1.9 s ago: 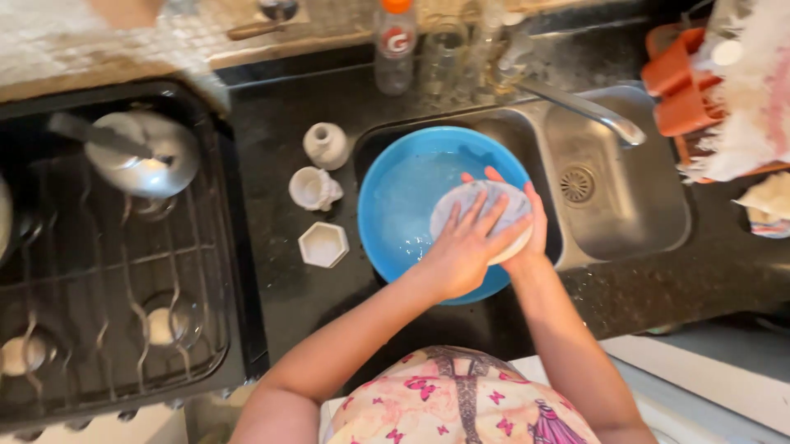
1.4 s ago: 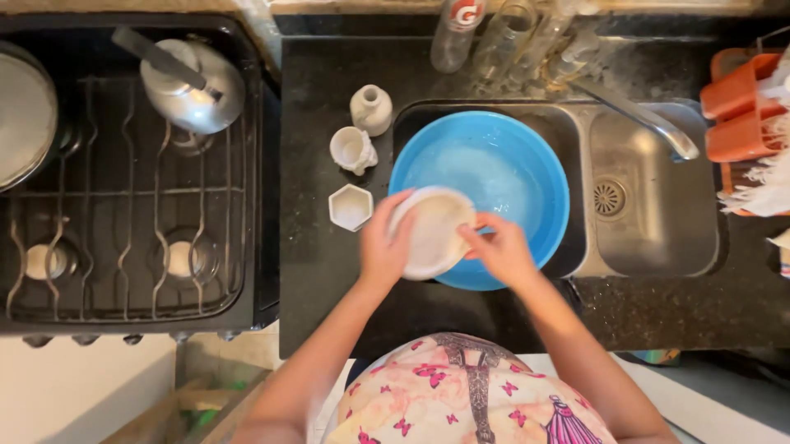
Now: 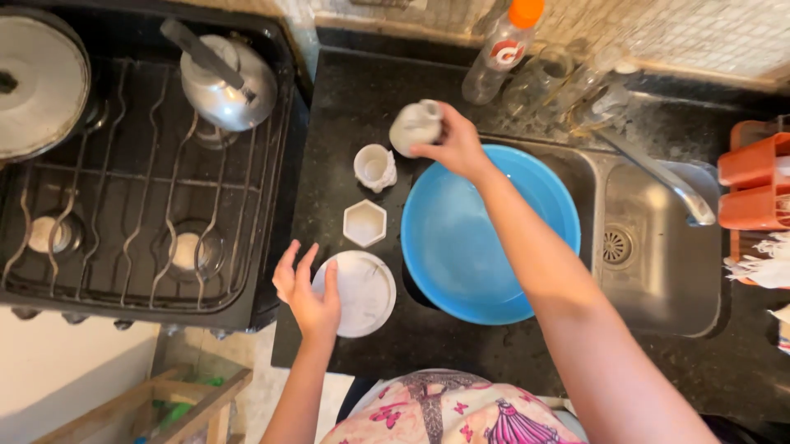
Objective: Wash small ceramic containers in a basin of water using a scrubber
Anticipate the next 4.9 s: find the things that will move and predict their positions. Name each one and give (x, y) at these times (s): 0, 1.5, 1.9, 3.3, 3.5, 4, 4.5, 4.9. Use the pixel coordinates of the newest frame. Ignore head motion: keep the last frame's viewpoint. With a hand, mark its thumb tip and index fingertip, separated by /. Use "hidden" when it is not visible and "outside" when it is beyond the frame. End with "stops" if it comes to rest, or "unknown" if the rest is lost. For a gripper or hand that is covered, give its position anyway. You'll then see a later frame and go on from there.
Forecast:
small white ceramic bottle vase: (416, 128) (487, 226) (488, 231) (495, 223) (506, 228) (517, 263) (498, 239) (472, 233)
left hand: (335, 264)/(322, 249) (486, 192)/(496, 211) (486, 204)/(493, 222) (494, 195)/(505, 209) (512, 213)/(509, 206) (551, 265)/(549, 259) (507, 202)/(515, 223) (475, 197)/(485, 219)
right hand: (408, 154)/(422, 110) (496, 197)/(487, 190) (502, 204)/(489, 200) (485, 230)/(494, 206) (492, 235)/(510, 222) (529, 276)/(494, 254) (529, 223)/(479, 254) (518, 213)/(498, 214)

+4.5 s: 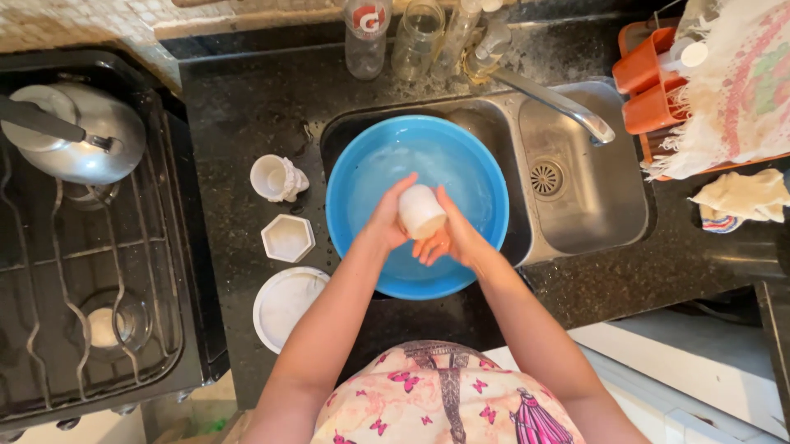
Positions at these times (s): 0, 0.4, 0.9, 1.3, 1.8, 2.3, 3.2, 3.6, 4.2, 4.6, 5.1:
small white ceramic bottle vase: (421, 211) (398, 211) (419, 199) (423, 203) (417, 204) (420, 199) (412, 201) (420, 199) (386, 173) (293, 125) (293, 128)
left hand: (418, 172)/(433, 190) (390, 175)/(408, 193) (438, 202)/(431, 194) (439, 206)/(436, 200) (431, 211)/(426, 204) (434, 211)/(427, 201) (402, 177)/(416, 187) (416, 173)/(429, 184) (381, 229)/(368, 212) (298, 219)/(267, 206) (306, 197)/(258, 162)
right hand: (446, 187)/(411, 230) (442, 175)/(424, 182) (440, 168)/(431, 183) (397, 217)/(426, 224) (428, 222)/(421, 211) (423, 224)/(424, 218) (443, 156)/(432, 165) (412, 221)/(423, 183) (375, 205)/(390, 153) (293, 153)/(295, 101) (327, 166)/(332, 107)

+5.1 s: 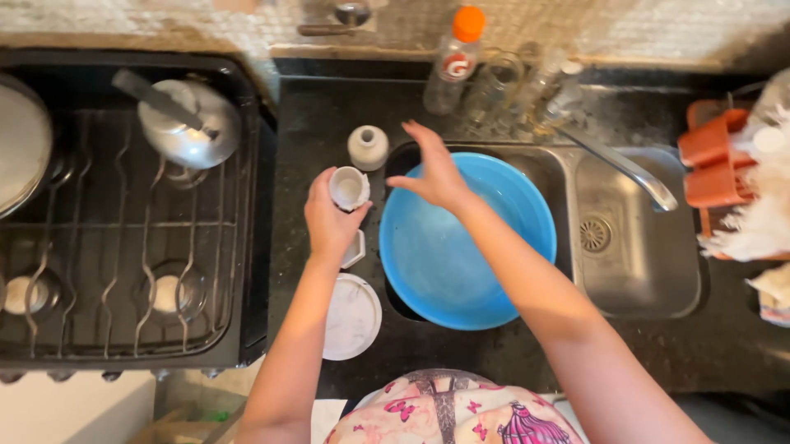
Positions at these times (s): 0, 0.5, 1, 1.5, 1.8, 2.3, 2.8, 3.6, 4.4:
white sculpted ceramic cup: (349, 189) (469, 225) (479, 221) (460, 227) (468, 226) (483, 225) (424, 200) (353, 188) (353, 188)
white hexagonal ceramic dish: (352, 248) (352, 248) (352, 248) (352, 248) (352, 248) (352, 248) (352, 248) (364, 245) (481, 227)
left hand: (371, 209)/(337, 171) (473, 243)/(472, 204) (487, 246)/(486, 206) (456, 195)/(466, 218) (472, 206)/(476, 224) (507, 242)/(485, 229) (412, 283)/(399, 260) (371, 260)/(366, 253) (456, 219)/(465, 222)
right hand: (394, 184)/(409, 133) (504, 198)/(492, 204) (484, 236)/(487, 221) (504, 218)/(487, 218) (461, 255)/(454, 221) (508, 245)/(517, 221) (400, 225)/(428, 179) (357, 213)/(377, 164) (450, 234)/(447, 206)

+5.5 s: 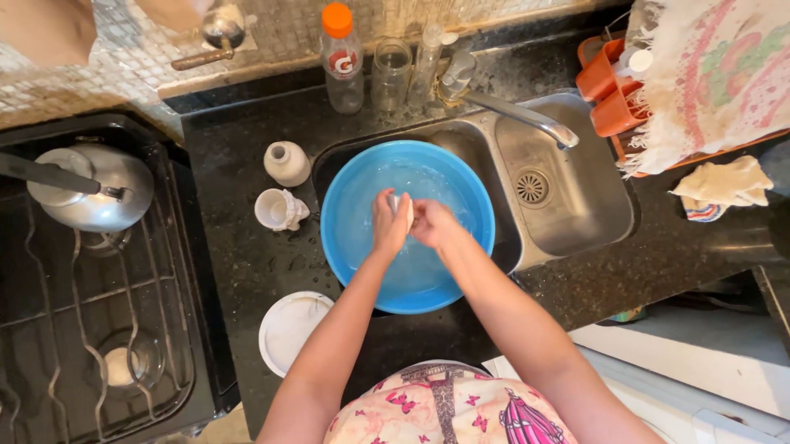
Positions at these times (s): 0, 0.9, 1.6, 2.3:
white hexagonal ceramic dish: (404, 213) (402, 234) (284, 266) (287, 264)
left hand: (404, 193)/(391, 190) (412, 256)/(388, 215) (310, 280)/(262, 252) (405, 282)/(408, 229)
right hand: (409, 201)/(406, 203) (412, 248)/(411, 238) (423, 237)/(415, 224) (439, 274)/(427, 235)

